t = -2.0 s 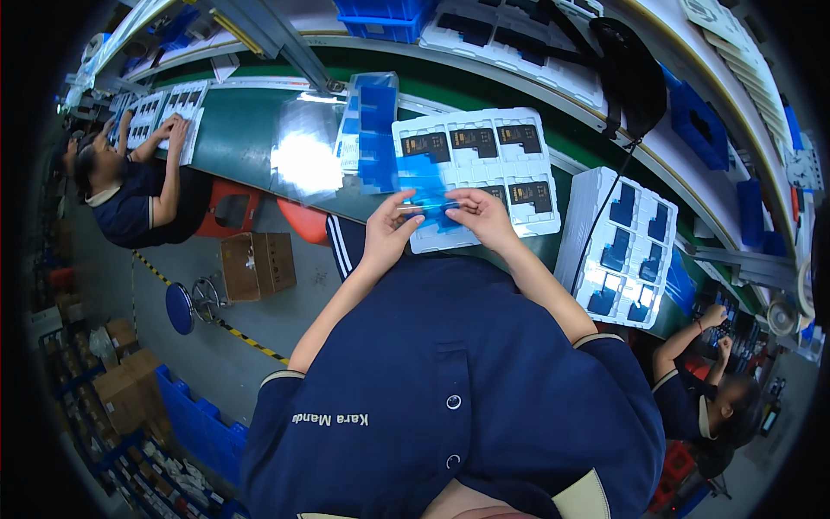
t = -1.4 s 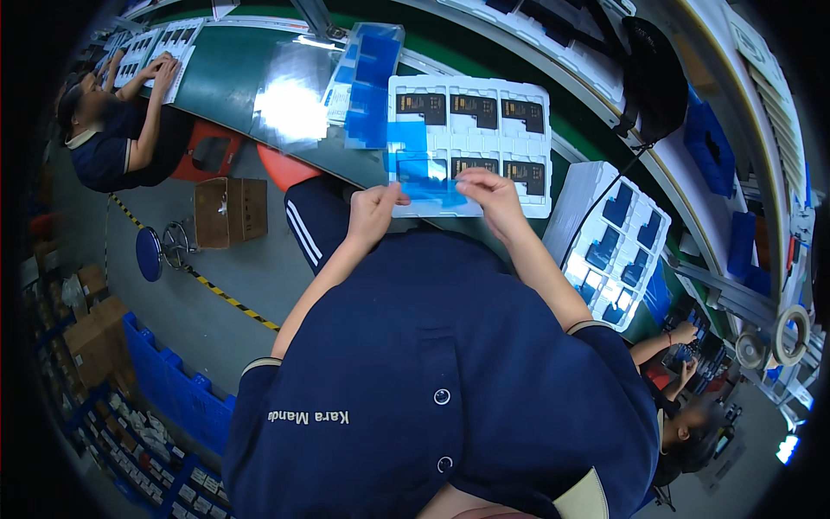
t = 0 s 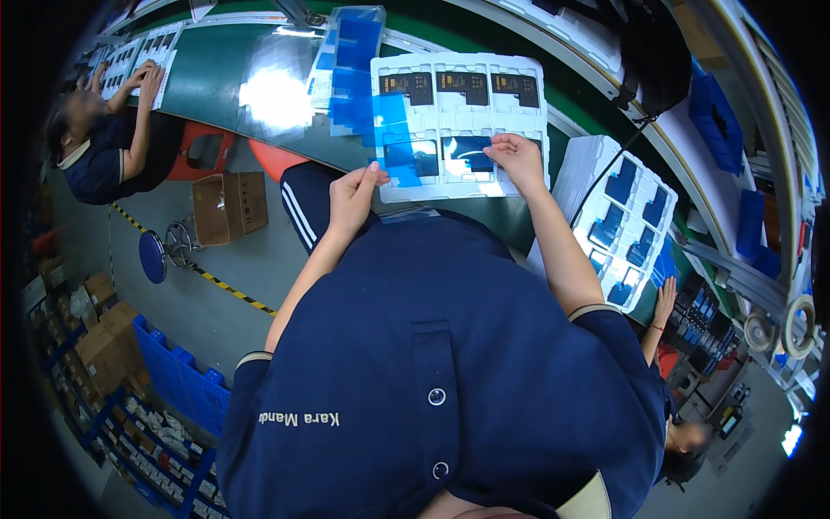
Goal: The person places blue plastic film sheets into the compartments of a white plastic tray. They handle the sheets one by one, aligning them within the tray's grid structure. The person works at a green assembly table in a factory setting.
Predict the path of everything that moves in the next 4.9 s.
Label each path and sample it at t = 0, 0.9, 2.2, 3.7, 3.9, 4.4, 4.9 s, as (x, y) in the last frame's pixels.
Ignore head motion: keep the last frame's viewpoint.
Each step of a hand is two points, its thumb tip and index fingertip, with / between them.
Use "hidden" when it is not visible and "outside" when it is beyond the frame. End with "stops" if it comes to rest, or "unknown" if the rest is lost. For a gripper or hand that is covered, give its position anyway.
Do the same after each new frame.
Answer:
clear backing sheet with blue films: (396, 158) (421, 160) (367, 155) (405, 154) (397, 163) (362, 163) (344, 158)
blue film piece: hidden hidden hidden hidden hidden (384, 152) (418, 86)
left hand: (375, 165)/(384, 175) (412, 179)/(406, 137) (349, 150)/(352, 152) (391, 172)/(376, 123) (381, 162)/(375, 138) (356, 159)/(351, 178) (312, 144)/(333, 156)
right hand: (486, 152)/(489, 143) (445, 175)/(444, 146) (534, 153)/(539, 142) (429, 171)/(429, 130) (418, 160)/(411, 139) (397, 153)/(397, 146) (435, 85)/(441, 79)

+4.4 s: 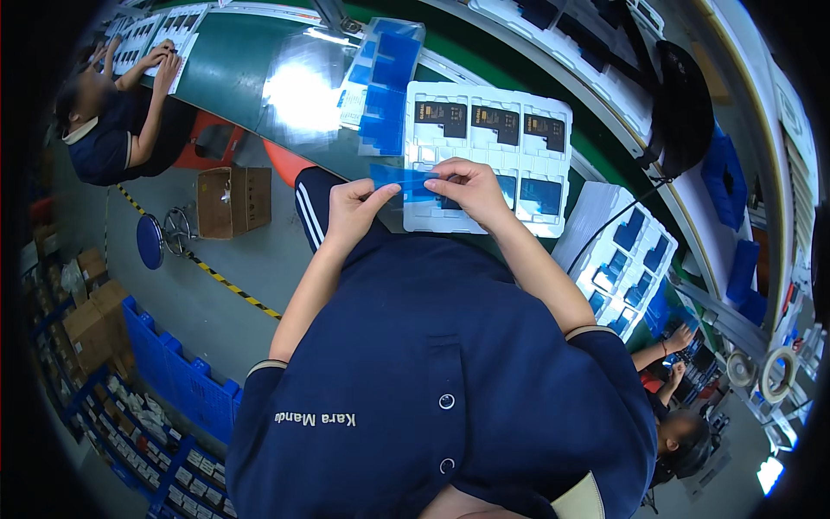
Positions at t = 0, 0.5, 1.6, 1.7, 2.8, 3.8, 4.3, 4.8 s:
clear backing sheet with blue films: (393, 192) (369, 178) (375, 179) (376, 179) (383, 177) (373, 182) (310, 93) (312, 78)
blue film piece: (415, 183) (449, 113) (442, 120) stops
blue film piece: hidden hidden hidden hidden (393, 151) (420, 140) (509, 121) (516, 121)
left hand: (386, 187)/(379, 204) (341, 164)/(360, 178) (355, 163)/(369, 176) (354, 163)/(369, 176) (383, 166)/(379, 145) (374, 180)/(379, 142) (306, 74)/(283, 78) (374, 126)/(352, 118)
right hand: (430, 188)/(430, 180) (467, 116)/(473, 110) (457, 121)/(466, 113) (457, 121)/(466, 113) (411, 171)/(405, 155) (451, 138)/(449, 133) (528, 145)/(531, 131) (530, 135)/(535, 126)

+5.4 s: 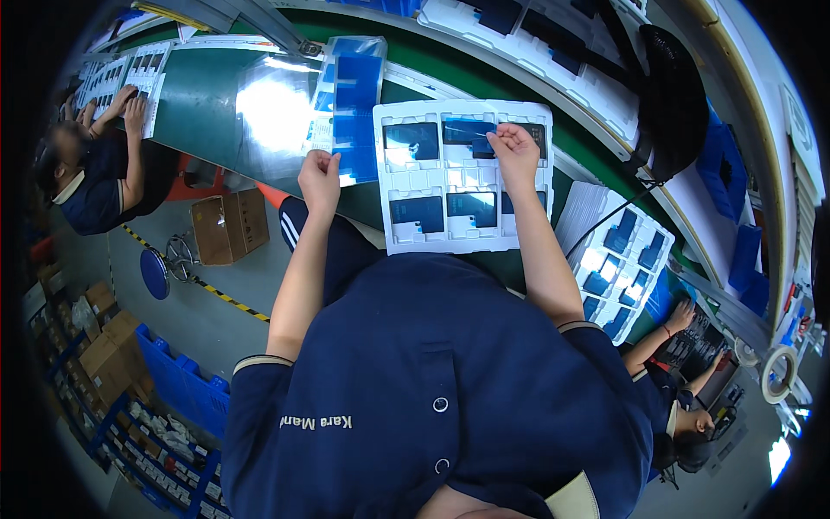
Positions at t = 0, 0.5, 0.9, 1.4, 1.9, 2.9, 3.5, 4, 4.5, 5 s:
clear backing sheet with blue films: (353, 127) (353, 127) (353, 127) (353, 131) (406, 152) (413, 156) (407, 153) stops
left hand: (337, 154)/(329, 160) (337, 155)/(330, 162) (337, 155)/(330, 162) (333, 157)/(331, 158) (370, 179)/(351, 150) (395, 187)/(401, 187) (372, 179)/(383, 179) (375, 177)/(384, 176) (377, 179)/(383, 177) (383, 184)/(383, 176)
right hand: (490, 135)/(496, 127) (488, 136)/(494, 132) (487, 137)/(493, 133) (486, 137)/(494, 126) (418, 196)/(419, 157) (532, 137)/(535, 125) (537, 137)/(542, 129) stops

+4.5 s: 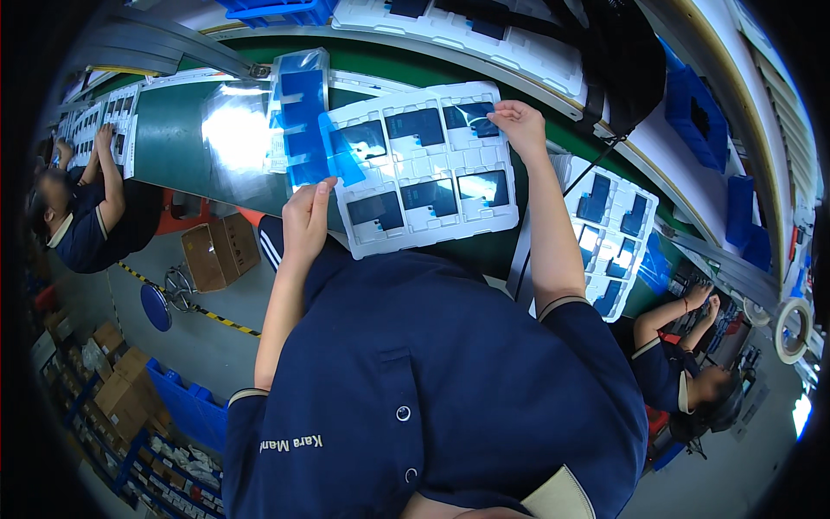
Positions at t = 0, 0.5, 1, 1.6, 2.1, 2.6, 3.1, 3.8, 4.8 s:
white plastic compartment tray: (425, 167) (425, 167) (420, 166) (426, 163) (421, 188) (514, 215) (620, 259) (596, 262) (589, 235)
clear backing sheet with blue films: (341, 152) (341, 152) (289, 182) (292, 188) (293, 178) (361, 121) (412, 124) (426, 129) (435, 157)
left hand: (324, 184)/(333, 180) (332, 187)/(333, 180) (364, 206)/(318, 182) (346, 190)/(330, 179) (306, 199)/(303, 183) (323, 211)/(361, 142) (363, 197)/(376, 126) (391, 197)/(399, 131) (403, 231)/(410, 163)
right hand: (491, 116)/(494, 109) (490, 116)/(495, 108) (482, 142)/(505, 129) (509, 138)/(506, 129) (506, 181)/(490, 178) (611, 246)/(595, 230) (621, 328)/(621, 306) (589, 317)/(580, 307) (594, 296)/(587, 291)

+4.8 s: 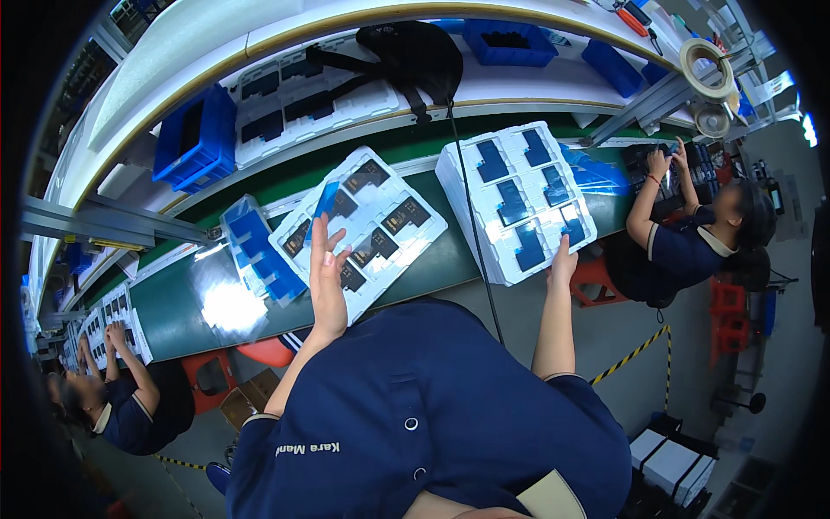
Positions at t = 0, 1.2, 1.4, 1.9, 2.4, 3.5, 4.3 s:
clear backing sheet with blue films: (329, 205) (361, 239) (346, 254) (338, 283) (289, 317) (280, 327) (287, 320)
blue film piece: hidden hidden hidden (333, 268) (328, 249) (347, 278) (344, 281)
left hand: (328, 253)/(317, 218) (354, 267)/(354, 249) (345, 280)/(332, 252) (323, 287)/(326, 289) (267, 329)/(287, 327) (265, 339)/(280, 336) (281, 328)/(283, 326)
right hand: (564, 235)/(559, 238) (450, 220)/(445, 198) (375, 254)/(359, 226) (354, 263)/(356, 264) (334, 245)/(328, 243) (354, 268)/(352, 258) (353, 269)/(348, 259)

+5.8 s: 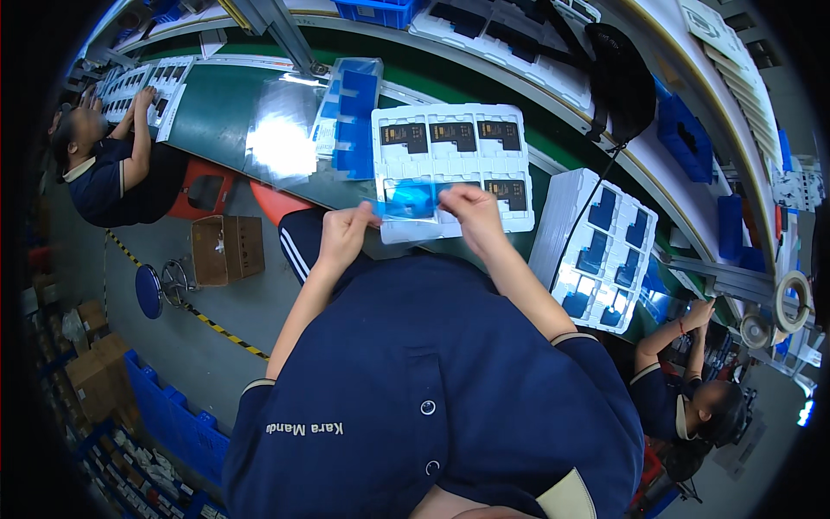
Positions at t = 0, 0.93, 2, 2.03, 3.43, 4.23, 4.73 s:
clear backing sheet with blue films: (405, 214) (359, 218) (368, 213) (368, 213) (404, 219) (340, 198) (282, 124)
blue film piece: (418, 199) (464, 197) stops
blue film piece: hidden hidden hidden hidden (412, 201) (483, 153) (522, 184)
left hand: (370, 204)/(374, 220) (327, 195)/(346, 206) (338, 189)/(354, 202) (339, 190)/(354, 202) (403, 221)/(397, 190) (334, 189)/(327, 170) (286, 119)/(264, 127)
right hand: (447, 193)/(447, 193) (468, 201)/(471, 192) (472, 194)/(476, 184) (472, 193)/(476, 184) (429, 203)/(424, 194) (504, 164)/(502, 161) (540, 198)/(543, 186)

